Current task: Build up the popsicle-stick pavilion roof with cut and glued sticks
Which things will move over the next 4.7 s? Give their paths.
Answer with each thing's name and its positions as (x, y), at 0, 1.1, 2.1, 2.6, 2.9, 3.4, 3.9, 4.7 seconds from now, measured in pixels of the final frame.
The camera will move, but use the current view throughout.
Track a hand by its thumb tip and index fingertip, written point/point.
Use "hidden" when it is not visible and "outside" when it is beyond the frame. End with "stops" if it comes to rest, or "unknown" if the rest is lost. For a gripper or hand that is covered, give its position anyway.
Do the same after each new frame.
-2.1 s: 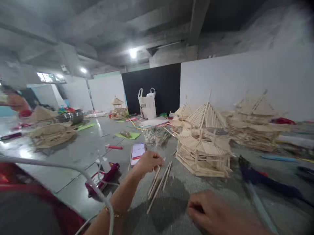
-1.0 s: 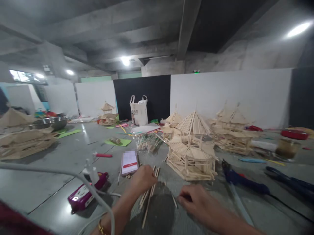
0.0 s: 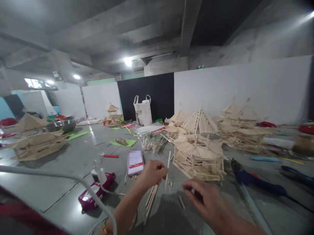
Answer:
long thin wooden stick: (168, 168) (199, 144) stops
left hand: (165, 170)/(165, 178) (192, 126)/(189, 123) (191, 127)/(190, 124) (192, 126)/(190, 123) (193, 126)/(191, 123) stops
right hand: (187, 188)/(181, 189) (195, 148)/(198, 155) (195, 146)/(198, 153) (195, 146)/(198, 152) (196, 145)/(199, 151) (196, 145)/(200, 151) (196, 146)/(201, 151) (194, 139)/(197, 145)

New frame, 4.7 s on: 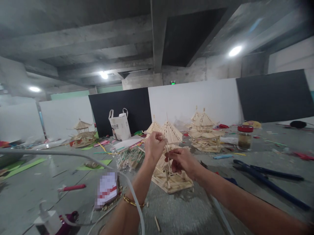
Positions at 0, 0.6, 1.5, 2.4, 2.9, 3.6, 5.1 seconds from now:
long thin wooden stick: (168, 157) (167, 158) (174, 175) (171, 159) stops
left hand: (164, 140)/(162, 136) (164, 140)/(162, 136) (169, 158)/(169, 157) (168, 149)/(168, 154) (168, 148)/(169, 154) stops
right hand: (165, 153)/(167, 159) (165, 145)/(164, 148) (168, 157)/(170, 164) (168, 156)/(168, 164) (168, 156)/(169, 162) stops

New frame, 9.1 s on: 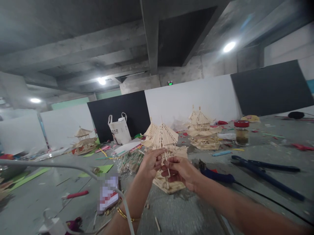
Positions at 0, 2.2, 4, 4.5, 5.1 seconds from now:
long thin wooden stick: (167, 163) (139, 224) hidden (137, 224) (137, 224)
dark blue long-handled cutters: (261, 170) hidden hidden (251, 162) (259, 169)
left hand: (166, 149)/(165, 153) (131, 224)/(137, 203) (139, 200)/(143, 204) (184, 204)/(186, 216) (207, 216)/(200, 198)

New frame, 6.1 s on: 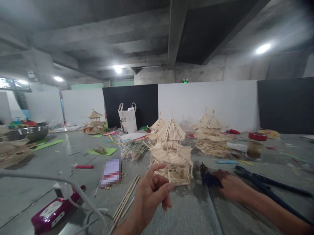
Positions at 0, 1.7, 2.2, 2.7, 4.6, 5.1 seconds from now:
short cut wooden stick piece: (169, 178) (173, 172) (169, 170) (169, 136) stops
blue hot glue gun: (210, 178) hidden hidden (209, 165) (205, 173) (204, 172)
left hand: (173, 183)/(167, 169) (174, 178)/(172, 169) (169, 172)/(168, 165) (170, 140)/(169, 134) (167, 141)/(169, 133) (168, 138)/(170, 132)

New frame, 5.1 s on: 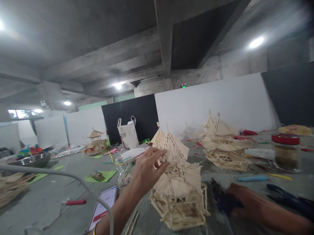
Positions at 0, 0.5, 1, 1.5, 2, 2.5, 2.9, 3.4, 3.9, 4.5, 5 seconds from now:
blue hot glue gun: (226, 199) (230, 203) (237, 208) stops
left hand: (166, 162)/(168, 153) (163, 159)/(166, 152) (163, 160)/(168, 154) (163, 160)/(169, 155) (163, 161)/(170, 156) (161, 159)/(167, 152) (161, 162)/(169, 155) (158, 159)/(164, 151) (147, 182)/(146, 183) (136, 218)/(137, 228) (155, 154)/(158, 148)

